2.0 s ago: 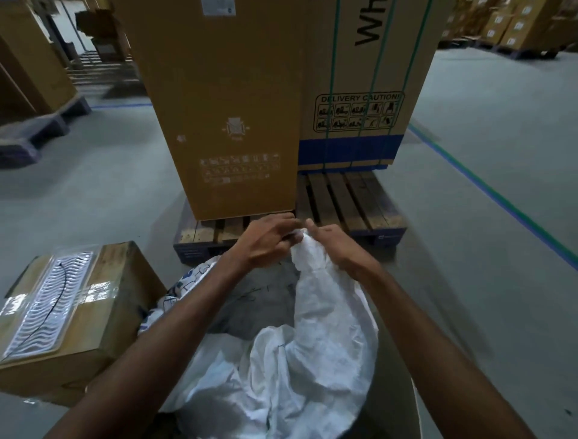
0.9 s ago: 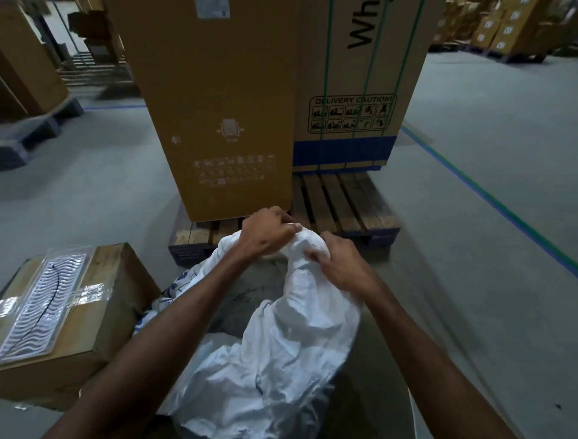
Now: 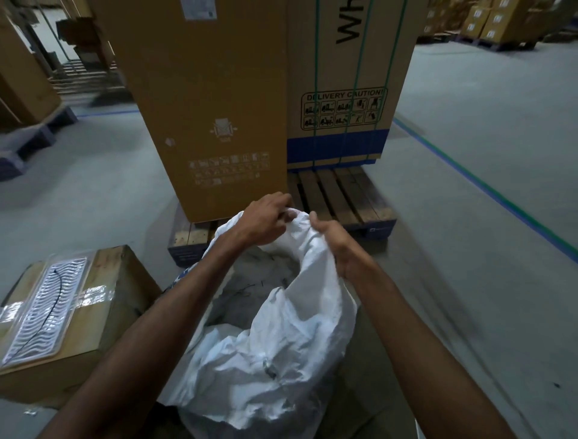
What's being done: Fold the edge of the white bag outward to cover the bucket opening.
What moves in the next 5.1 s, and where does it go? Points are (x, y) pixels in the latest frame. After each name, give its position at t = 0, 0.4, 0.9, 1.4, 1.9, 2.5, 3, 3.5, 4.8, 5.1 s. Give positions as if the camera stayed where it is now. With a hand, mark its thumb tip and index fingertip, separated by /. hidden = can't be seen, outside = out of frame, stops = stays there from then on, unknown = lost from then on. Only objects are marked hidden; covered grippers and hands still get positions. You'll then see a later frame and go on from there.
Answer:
large white woven sack: (262, 324) (262, 332) (260, 343) (263, 342) (261, 343) (252, 364) (253, 417) (247, 412) (252, 404) (247, 404)
left hand: (291, 212)/(285, 214) (293, 214)/(291, 218) (315, 252)/(318, 232) (312, 238)/(294, 238) (321, 247)/(329, 236) (324, 351)/(305, 288) (264, 350)/(284, 325) (274, 376)/(285, 329) (257, 366)/(273, 333) (245, 356)/(243, 343)
right hand: (309, 213)/(295, 231) (304, 214)/(319, 229) (320, 237)/(306, 249) (321, 241)/(328, 261) (343, 223)/(318, 240) (334, 269)/(316, 263) (310, 314)/(311, 319) (328, 305)/(298, 304) (279, 350)/(279, 333) (284, 356)/(278, 355)

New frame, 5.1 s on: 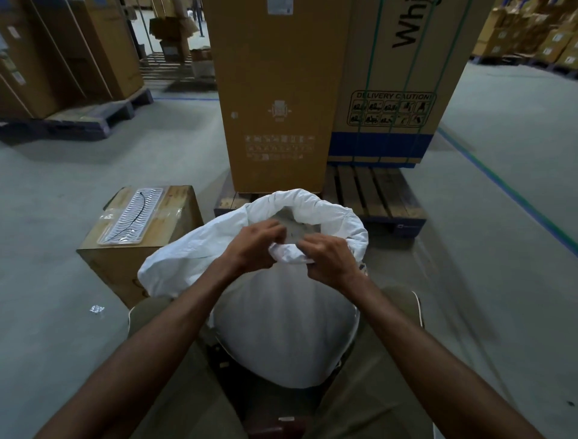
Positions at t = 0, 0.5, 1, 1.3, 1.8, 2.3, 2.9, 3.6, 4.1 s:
large white woven sack: (275, 285) (276, 283) (274, 284) (273, 284) (271, 283) (269, 283) (269, 287) (269, 287) (264, 292)
left hand: (278, 255)/(280, 241) (277, 279)/(280, 259) (267, 281)/(277, 273) (238, 262)/(231, 275) (221, 263)/(230, 262) (199, 262)/(206, 260) (196, 253)/(203, 255) (181, 241)/(180, 247) (201, 237)/(193, 237)
right hand: (308, 260)/(305, 253) (300, 270)/(298, 263) (280, 291)/(286, 275) (287, 295)/(282, 287) (247, 298)/(255, 289) (228, 311)/(234, 284) (222, 303)/(221, 300) (190, 301)/(198, 294) (225, 221)/(205, 215)

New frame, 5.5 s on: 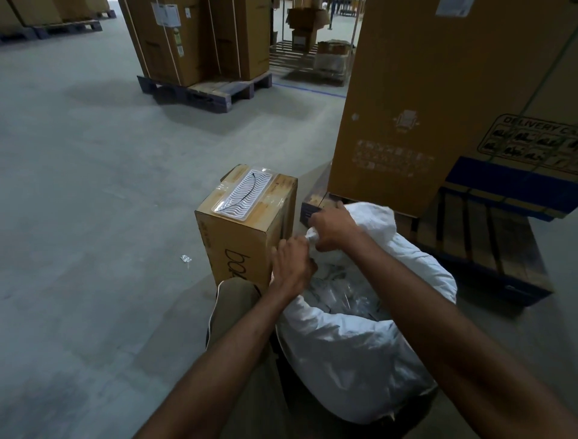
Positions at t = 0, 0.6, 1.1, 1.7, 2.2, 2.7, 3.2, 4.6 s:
large white woven sack: (359, 315) (368, 313) (364, 303) (366, 305) (368, 304) (367, 300) (368, 300) (362, 297)
left hand: (310, 261)/(304, 247) (316, 263)/(309, 245) (322, 261)/(321, 231) (333, 254)/(337, 228) (343, 252)/(346, 224) (355, 249)/(348, 242) (366, 241)/(356, 234) (378, 254)/(388, 234)
right hand: (317, 245)/(314, 227) (325, 255)/(320, 241) (345, 250)/(343, 238) (348, 253)/(345, 238) (363, 253)/(368, 242) (369, 262)/(374, 232) (376, 254)/(384, 229) (391, 263)/(403, 252)

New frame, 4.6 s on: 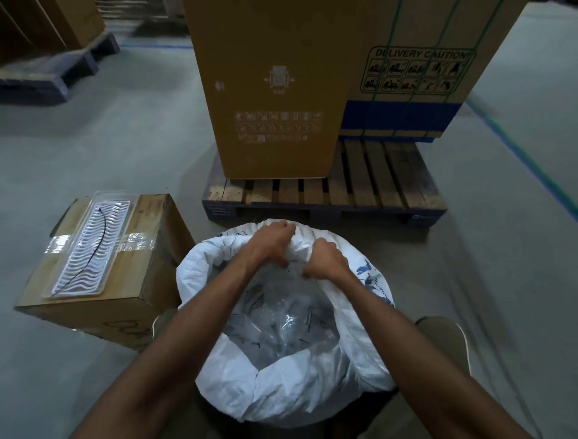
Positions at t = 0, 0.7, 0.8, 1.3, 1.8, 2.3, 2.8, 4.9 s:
large white woven sack: (284, 324) (287, 322) (285, 322) (288, 322) (286, 318) (286, 318) (288, 319) (281, 310)
left hand: (288, 265)/(292, 235) (309, 254)/(313, 244) (302, 240)/(300, 245) (316, 237)/(315, 240) (344, 235)/(339, 240) (358, 239)/(354, 245) (367, 253)/(361, 246) (371, 355)/(355, 320)
right hand: (304, 274)/(312, 252) (315, 249)/(321, 257) (315, 244)/(324, 256) (333, 234)/(325, 250) (351, 234)/(336, 251) (357, 238)/(345, 257) (382, 244)/(360, 262) (383, 306)/(362, 298)

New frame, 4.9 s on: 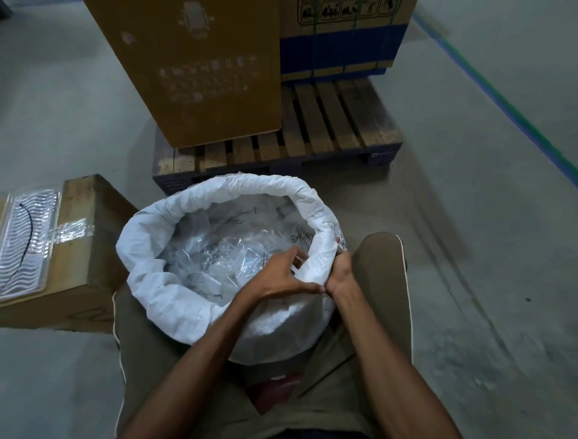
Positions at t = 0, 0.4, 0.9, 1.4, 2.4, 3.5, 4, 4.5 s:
large white woven sack: (235, 267) (235, 267) (239, 274) (247, 296) (248, 297) (246, 296) (248, 285) (242, 289)
left hand: (323, 289)/(308, 262) (297, 291)/(302, 284) (282, 311)/(280, 300) (284, 346)/(274, 308) (213, 327)/(218, 331) (186, 339)/(194, 340) (176, 313)/(184, 317) (156, 310)/(169, 311)
right hand: (333, 243)/(313, 240) (327, 250)/(322, 262) (336, 260)/(318, 262) (324, 294)/(307, 289) (301, 329)/(284, 325) (225, 370)/(234, 335) (245, 356)/(237, 347) (203, 348)/(213, 344)

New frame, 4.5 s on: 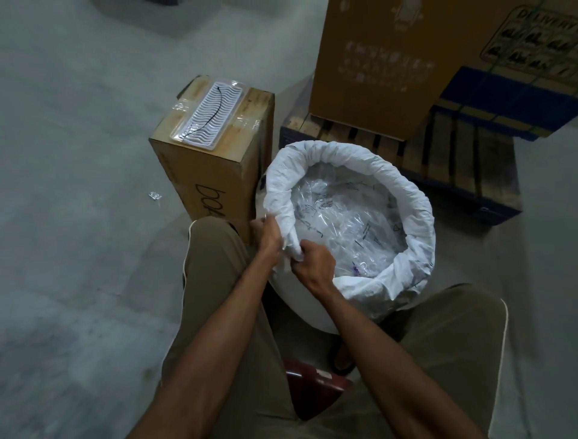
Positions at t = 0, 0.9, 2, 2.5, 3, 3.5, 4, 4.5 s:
large white woven sack: (345, 234) (350, 229) (356, 226) (352, 225) (350, 224) stops
left hand: (272, 210)/(273, 220) (275, 204)/(284, 210) (309, 185)/(300, 163) (304, 177)/(300, 176) (322, 166)/(320, 168) (341, 154)/(334, 158) (352, 154)/(348, 154) (354, 154)/(348, 156)
right hand: (293, 259)/(302, 261) (290, 202)/(267, 180) (314, 176)/(313, 173) (335, 174)/(334, 154) (336, 173)/(353, 150) (345, 167)/(351, 165) (361, 145)/(360, 166) (389, 173)/(393, 184)

